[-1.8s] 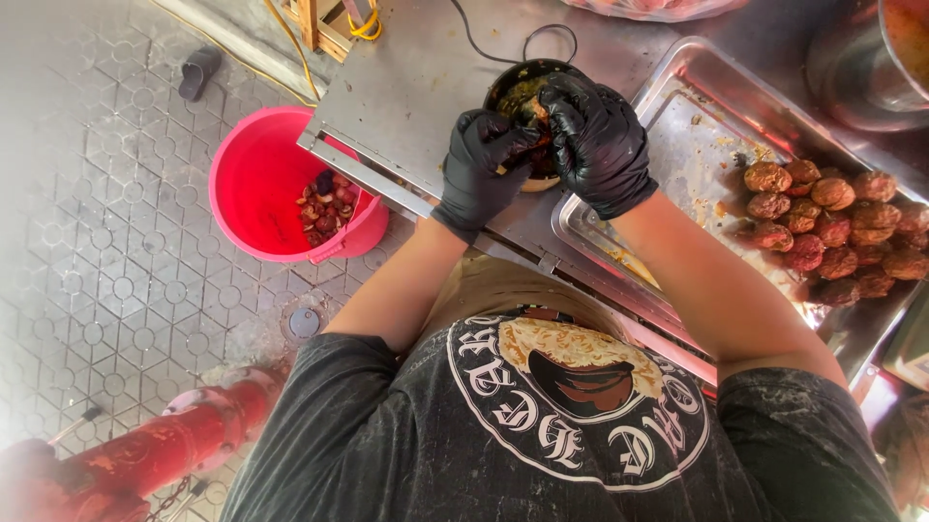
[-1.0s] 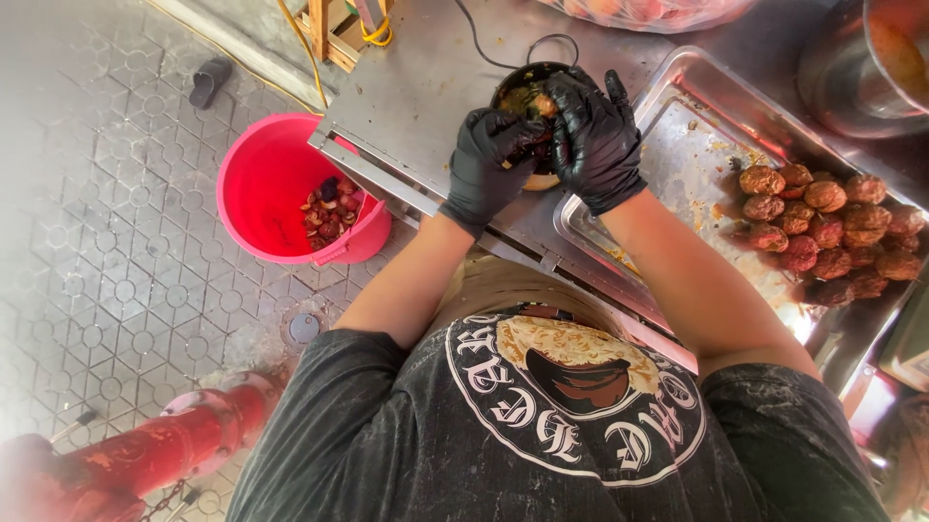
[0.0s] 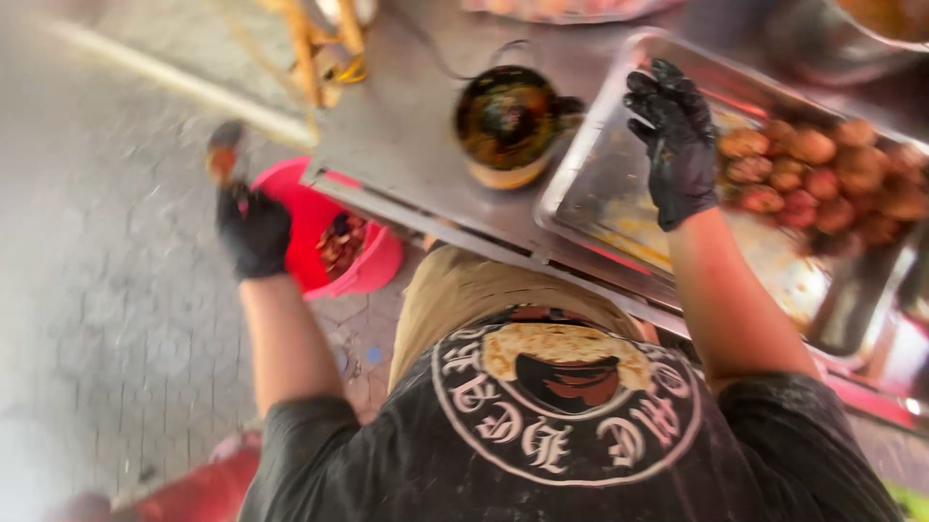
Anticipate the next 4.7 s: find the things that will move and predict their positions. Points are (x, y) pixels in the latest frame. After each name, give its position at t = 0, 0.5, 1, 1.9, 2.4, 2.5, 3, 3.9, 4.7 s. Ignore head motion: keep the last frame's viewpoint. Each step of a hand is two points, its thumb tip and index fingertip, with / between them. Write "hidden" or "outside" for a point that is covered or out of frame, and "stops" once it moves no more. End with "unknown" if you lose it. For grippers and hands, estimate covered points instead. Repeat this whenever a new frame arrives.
orange-brown passion fruit: (813, 146) (822, 150) (820, 133) (535, 101) (537, 114) (539, 113) (544, 116) (537, 115) (532, 117)
left hand: (238, 188)/(240, 185) (248, 204)/(259, 197) (298, 179)/(284, 144) (516, 125)/(521, 79) (503, 130)/(517, 100) (506, 131)/(519, 98) (520, 136)/(526, 105) (512, 147)/(529, 114) (510, 148)/(528, 115)
right hand: (670, 93)/(665, 67) (795, 160)/(810, 129) (792, 148)/(802, 132) (554, 97)/(550, 68) (553, 121)/(548, 104) (556, 122)/(549, 104) (553, 126)/(548, 103) (553, 125)/(543, 99) (553, 123)/(539, 97)

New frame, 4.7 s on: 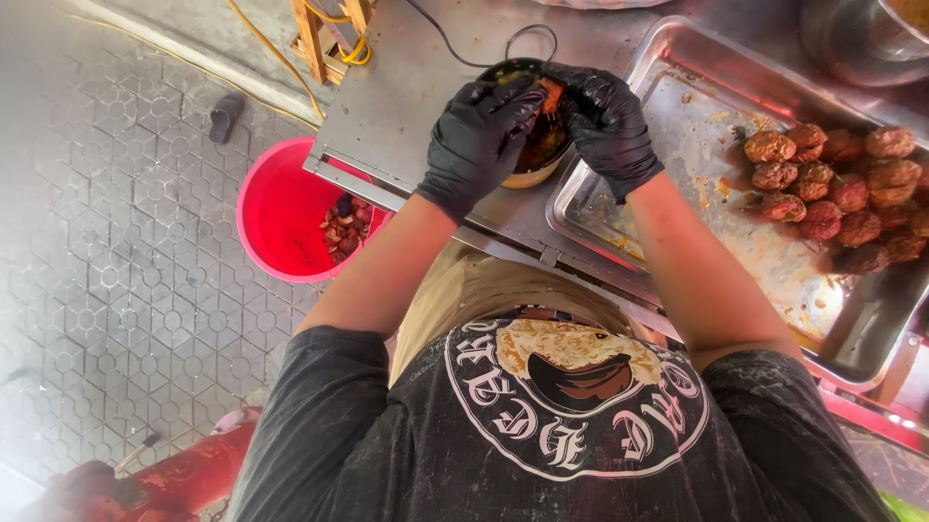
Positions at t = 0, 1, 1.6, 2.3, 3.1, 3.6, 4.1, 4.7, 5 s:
orange-brown passion fruit: (549, 96) (511, 102) (515, 107) (506, 111) (510, 102) (507, 103) (505, 93) (322, 75) (306, 206)
left hand: (520, 128)/(540, 93) (486, 136)/(497, 99) (488, 141)/(493, 104) (481, 143)/(493, 102) (478, 134)/(490, 89) (466, 134)/(486, 92) (477, 121)/(488, 78) (315, 92)/(317, 62) (270, 215)/(256, 190)
right hand: (566, 102)/(552, 74) (528, 115)/(512, 84) (530, 122)/(519, 92) (522, 127)/(509, 96) (522, 121)/(519, 94) (523, 120)/(515, 93) (526, 91)/(518, 77) (742, 70)/(730, 42) outside

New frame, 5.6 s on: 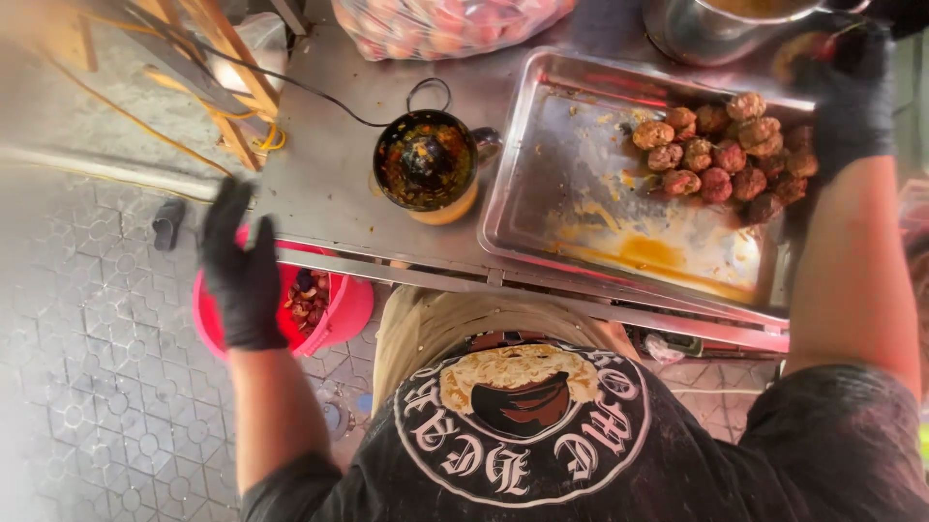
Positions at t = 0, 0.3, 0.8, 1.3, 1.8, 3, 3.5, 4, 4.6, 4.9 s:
reddish passion fruit: (807, 55) (474, 111) (455, 126) (458, 137) (456, 138) (449, 147) (455, 146) (447, 143) (418, 164) (415, 168)
left hand: (271, 222)/(255, 186) (474, 160)/(456, 98) (426, 158)/(445, 118) (438, 160)/(438, 121) (440, 170)/(441, 125) (432, 174)/(433, 137) (438, 175)/(445, 139) (427, 173)/(429, 132) (408, 186)/(402, 148) (410, 187)/(402, 147)
right hand: (801, 67)/(826, 35) (491, 112)/(488, 81) (476, 131)/(459, 102) (481, 147)/(471, 121) (471, 145)/(455, 121) (470, 146)/(444, 121) (476, 153)/(449, 124) (457, 142)/(441, 119) (440, 166)/(408, 141) (438, 172)/(402, 142)

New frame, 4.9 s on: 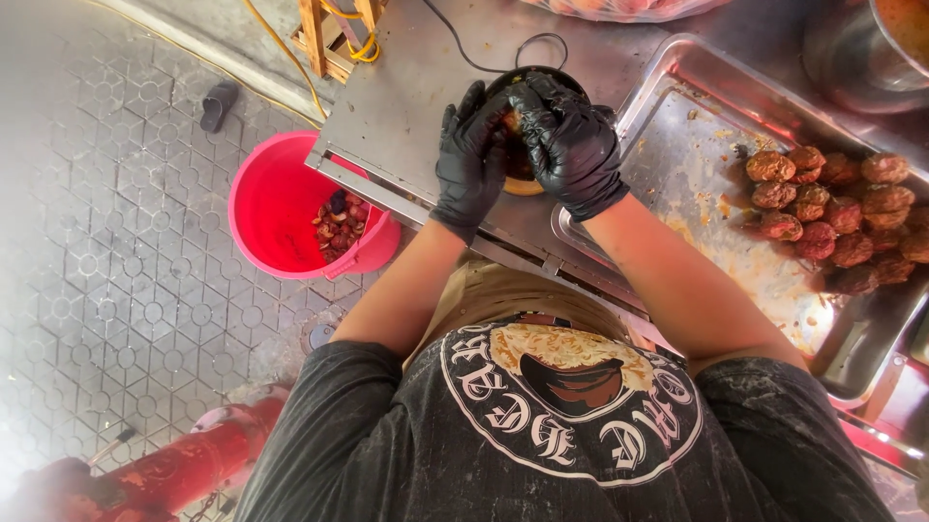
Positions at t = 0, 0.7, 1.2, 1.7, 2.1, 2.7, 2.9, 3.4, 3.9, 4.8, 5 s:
reddish passion fruit: (512, 122) (514, 118) (517, 118) (520, 118) (516, 117) (520, 101) (521, 76) (257, 128) hidden hidden hidden
wrinkled brown passion fruit: (887, 203) (887, 203) (887, 203) (887, 203) (887, 203) (887, 203) (887, 203) (879, 189) (874, 180) (555, 63) (563, 65)
left hand: (496, 141)/(505, 97) (499, 136)/(507, 96) (499, 138)/(506, 94) (500, 144)/(507, 92) (498, 137)/(507, 94) (498, 118)/(510, 75) (494, 83)/(502, 57) (257, 135)/(261, 110) (258, 134)/(253, 114) (521, 78)/(537, 40) (532, 94)/(545, 34)
right hand: (534, 133)/(515, 90) (538, 135)/(519, 92) (539, 138)/(520, 93) (530, 142)/(525, 91) (529, 143)/(517, 95) (520, 131)/(522, 69) (561, 78)/(584, 11) (838, 103)/(829, 87) (830, 194)/(874, 167) (563, 93)/(566, 53) (581, 87)/(583, 41)

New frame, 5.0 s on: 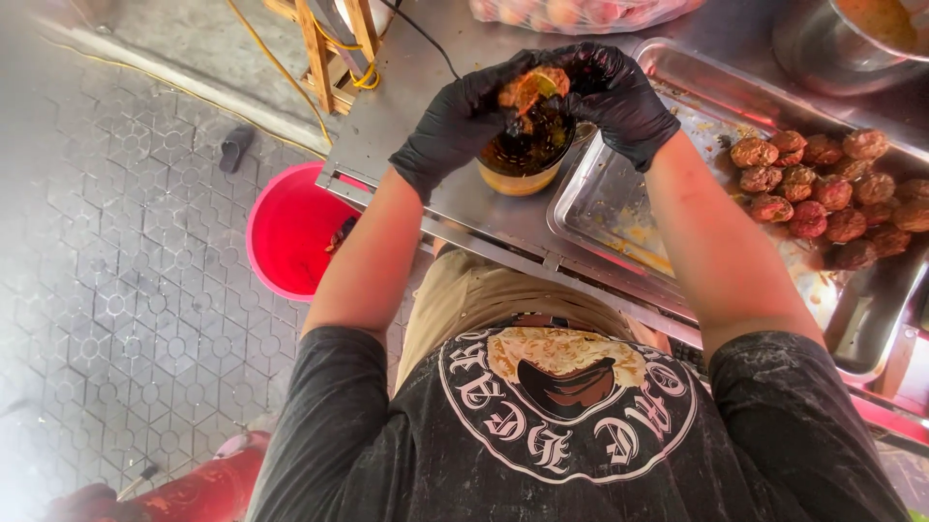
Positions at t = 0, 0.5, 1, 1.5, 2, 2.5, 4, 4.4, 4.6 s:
wrinkled brown passion fruit: (534, 88) (534, 111) (528, 114) (531, 118) (527, 125) (523, 127) (520, 136) (516, 140) (519, 132)
left hand: (515, 114)/(523, 59) (503, 123)/(541, 91) (516, 128)/(518, 89) (513, 136)/(526, 93) (504, 135)/(520, 101) (503, 154)/(523, 124) (511, 132)/(520, 104) (513, 136)/(530, 104) (512, 139)/(520, 102)
right hand: (563, 105)/(561, 61) (558, 132)/(552, 104) (553, 129)/(547, 102) (558, 144)/(548, 103) (534, 146)/(542, 122) (536, 159)/(543, 133) (514, 157)/(530, 123) (517, 162)/(531, 126) (522, 159)/(538, 125)

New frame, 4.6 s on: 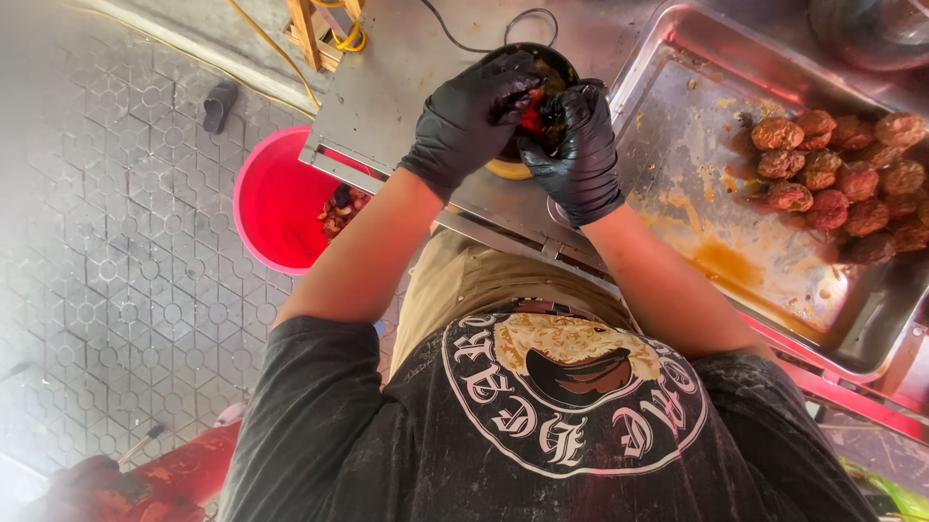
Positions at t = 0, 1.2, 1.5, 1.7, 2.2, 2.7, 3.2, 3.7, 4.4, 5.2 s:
wrinkled brown passion fruit: (531, 112) (502, 128) (504, 130) (507, 129) (522, 129) (511, 121) (504, 128) (501, 119) (412, 70) hidden
left hand: (517, 116)/(529, 76) (495, 118)/(490, 96) (502, 131)/(495, 103) (498, 135)/(492, 107) (513, 145)/(493, 133) (505, 124)/(486, 117) (500, 123)/(483, 116) (496, 117)/(484, 111) (375, 79)/(387, 58) (202, 165)/(203, 151)
right hand: (528, 138)/(548, 102) (518, 123)/(504, 101) (520, 123)/(512, 109) (523, 120)/(515, 105) (544, 138)/(540, 124) (522, 118)/(524, 91) (522, 120)/(505, 93) (524, 115)/(506, 87) (654, 62)/(660, 10) outside

